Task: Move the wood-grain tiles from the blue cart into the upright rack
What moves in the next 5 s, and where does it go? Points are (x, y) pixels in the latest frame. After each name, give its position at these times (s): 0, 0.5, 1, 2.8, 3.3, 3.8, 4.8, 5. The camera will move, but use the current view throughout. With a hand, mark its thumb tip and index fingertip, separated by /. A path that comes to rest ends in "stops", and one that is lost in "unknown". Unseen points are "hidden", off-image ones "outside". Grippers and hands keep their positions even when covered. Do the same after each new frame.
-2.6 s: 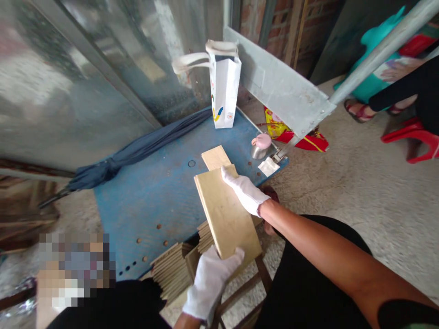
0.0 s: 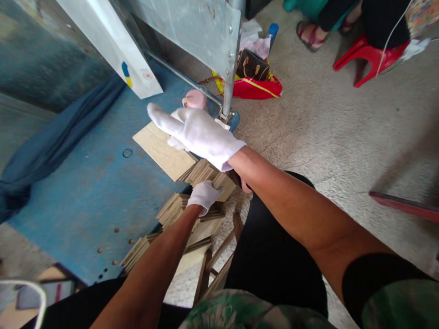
stack of wood-grain tiles: (222, 186) (223, 188) (212, 187) hidden hidden hidden hidden hidden
stack of wood-grain tiles: (163, 152) (163, 152) (163, 152) (156, 158) (143, 169) (76, 242) (134, 309) (152, 304)
left hand: (224, 189)/(215, 189) (223, 187)/(212, 188) (191, 175)/(193, 182) (158, 172)/(166, 176) (149, 181)/(155, 191) (43, 298)/(101, 254) outside/(127, 327) outside/(151, 311)
right hand: (171, 132)/(152, 114) (171, 134)/(152, 123) (158, 119)/(174, 140) (157, 157)/(177, 166) unknown

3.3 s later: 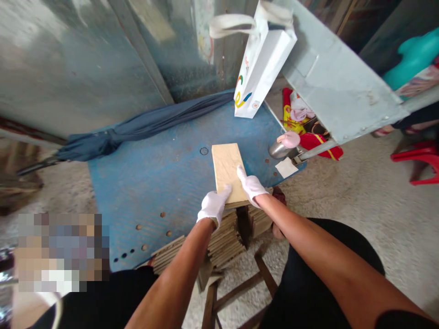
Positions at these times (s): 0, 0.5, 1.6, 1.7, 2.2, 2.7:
stack of wood-grain tiles: (229, 173) (216, 228) outside outside outside (268, 307)
left hand: (232, 186)/(229, 197) (221, 274)/(222, 245) outside outside outside outside/(252, 302)

